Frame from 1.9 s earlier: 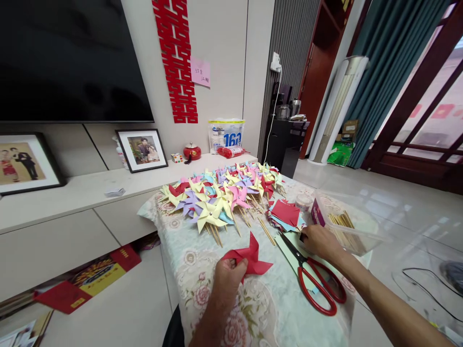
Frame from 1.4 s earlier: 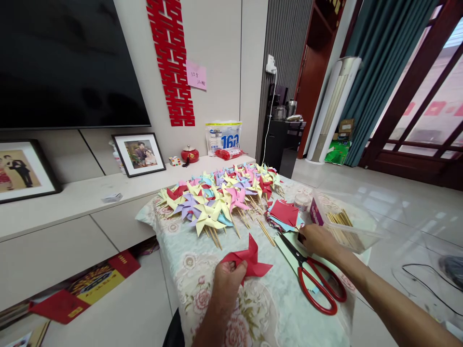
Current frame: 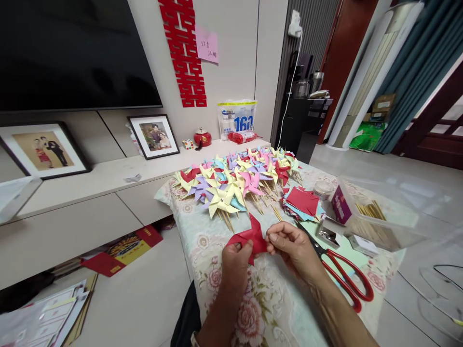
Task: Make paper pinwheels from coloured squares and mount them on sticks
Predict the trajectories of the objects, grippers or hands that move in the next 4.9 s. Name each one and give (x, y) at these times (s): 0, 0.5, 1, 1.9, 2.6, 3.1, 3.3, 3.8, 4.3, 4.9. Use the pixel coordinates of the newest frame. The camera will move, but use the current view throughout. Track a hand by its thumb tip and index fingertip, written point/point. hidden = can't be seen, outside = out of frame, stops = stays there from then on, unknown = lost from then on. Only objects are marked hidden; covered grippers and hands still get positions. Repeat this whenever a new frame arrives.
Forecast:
red paper pinwheel: (251, 240) (250, 239) (250, 238) (251, 239) (252, 238) (253, 237) (254, 238) (257, 239) stops
left hand: (256, 239)/(256, 242) (255, 240)/(257, 244) (254, 240)/(256, 244) (258, 243)/(260, 242) (259, 244)/(260, 245) (258, 244)/(258, 245) (258, 243)/(260, 243) (259, 244)/(255, 244) (261, 244)/(256, 245) (263, 244)/(259, 244)
right hand: (270, 237)/(269, 235) (266, 246)/(266, 242) (266, 243)/(266, 244) (258, 246)/(258, 248) (260, 244)/(260, 250) (261, 244)/(261, 250) (259, 243)/(261, 227) (259, 242)/(265, 218) (259, 241)/(265, 220) (262, 242)/(264, 223)

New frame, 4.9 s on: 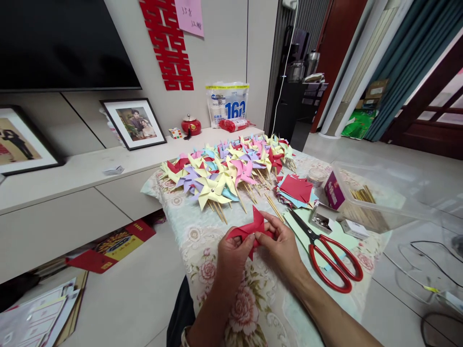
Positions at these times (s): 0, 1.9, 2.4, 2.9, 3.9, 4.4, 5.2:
red paper pinwheel: (253, 229) (254, 233) (254, 233) (252, 232) (238, 232) (248, 234) (259, 235)
wooden stick: hidden hidden hidden (346, 149) (268, 240) (261, 250) (250, 265)
left hand: (256, 234)/(252, 234) (254, 233)/(250, 232) (255, 233)/(250, 232) (252, 231)/(248, 230) (239, 229)/(238, 228) (247, 232)/(242, 229) (258, 241)/(255, 241)
right hand: (255, 232)/(257, 213) (335, 172)/(337, 171) unknown

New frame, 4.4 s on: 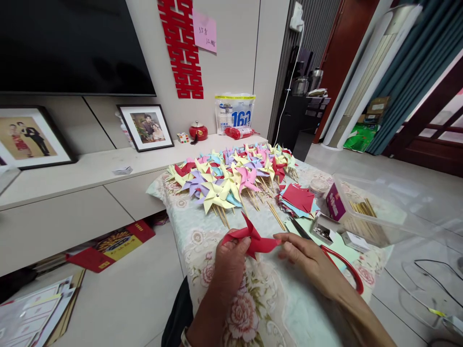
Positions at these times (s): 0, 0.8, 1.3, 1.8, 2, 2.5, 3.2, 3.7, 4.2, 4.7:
red paper pinwheel: (252, 239) (262, 241) (256, 271) (265, 284) (263, 286) (263, 289) (276, 278) (275, 276) (273, 273) (277, 276)
wooden stick: (264, 255) (252, 270) (251, 261) (249, 250) (249, 250) (252, 254) (265, 254) (271, 257) (269, 256) (268, 259)
left hand: (251, 238)/(245, 234) (261, 247)/(258, 247) (241, 241)/(252, 246) (245, 227)/(244, 225) (249, 227)/(247, 227) (256, 230)/(251, 231) (272, 256)/(269, 255) (279, 265)/(274, 262) (274, 258)/(272, 261) (271, 262)/(273, 263)
right hand: (278, 243)/(273, 248) (262, 244)/(262, 246) (260, 279)/(256, 275) (271, 295)/(263, 288) (267, 294)/(259, 290) (267, 296)/(261, 290) (281, 261)/(275, 268) (279, 262)/(274, 264) (277, 263)/(272, 264) (282, 257)/(274, 263)

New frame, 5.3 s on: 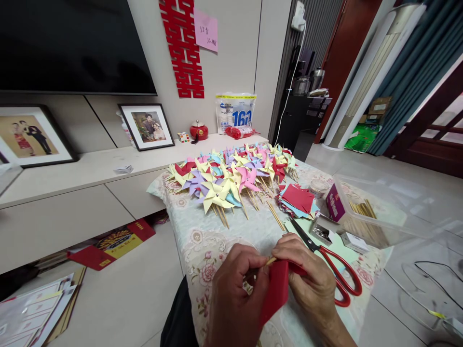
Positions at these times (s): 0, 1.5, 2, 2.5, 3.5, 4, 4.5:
red paper pinwheel: (278, 284) (263, 253) (259, 232) (256, 214) (259, 215) (260, 215) (264, 216)
wooden stick: (268, 262) hidden hidden (255, 239) hidden hidden hidden
small metal pin: hidden hidden (259, 232) (256, 214) (259, 215) (260, 215) (256, 213)
left hand: (271, 263)/(276, 272) (265, 260)/(262, 259) (262, 234)/(260, 240) (259, 216)/(255, 226) (264, 220)/(259, 224) (264, 220)/(261, 220) (270, 227)/(266, 225)
right hand: (279, 264)/(273, 256) (264, 257)/(260, 255) (274, 217)/(269, 213) (273, 212)/(266, 201) (267, 214)/(262, 205) (271, 215)/(270, 196) (270, 216)/(260, 211)

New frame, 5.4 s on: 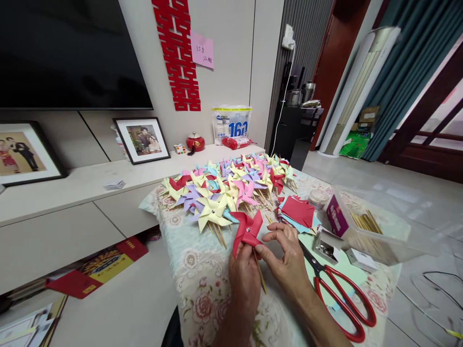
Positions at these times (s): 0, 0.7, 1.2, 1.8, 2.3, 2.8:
red paper pinwheel: (247, 230) (257, 231) (257, 232) (262, 236) (251, 227) (250, 224)
wooden stick: (259, 270) (266, 276) (264, 280) (266, 283) (261, 270) (260, 262)
small metal pin: (247, 229) (257, 231) (256, 232) (263, 234) (251, 227) (249, 224)
left hand: (253, 240)/(252, 239) (264, 241)/(258, 233) (262, 243)/(257, 238) (270, 246)/(264, 241) (260, 242)/(253, 234) (255, 239)/(251, 238)
right hand: (259, 243)/(263, 243) (263, 240)/(266, 243) (270, 236)/(268, 227) (269, 237)/(266, 229) (271, 234)/(268, 235) (258, 269)/(266, 275)

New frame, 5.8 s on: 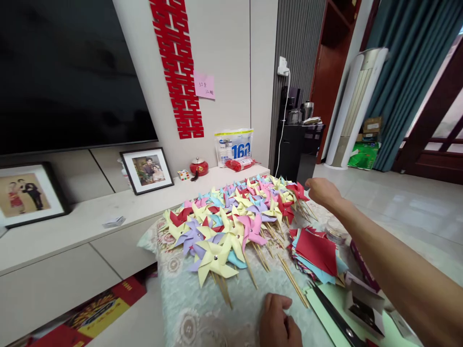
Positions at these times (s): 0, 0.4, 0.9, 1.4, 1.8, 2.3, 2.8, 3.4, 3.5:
red paper square: (317, 251) (317, 251) (317, 251) (313, 247) (312, 247) (305, 263) (262, 341) (266, 341) (266, 337)
left hand: (284, 326)/(292, 308) (288, 322)/(294, 307) (289, 324)/(295, 309) (288, 323)/(295, 309) (287, 323)/(295, 309) (281, 317)/(282, 301) outside/(240, 316) outside/(254, 320) outside/(253, 323)
right hand: (307, 191)/(307, 191) (323, 242)/(313, 238) (316, 263)/(313, 253) (319, 258)/(316, 256) (325, 254)/(321, 257) (319, 276)/(317, 277) (297, 341)/outside outside outside/(281, 343)

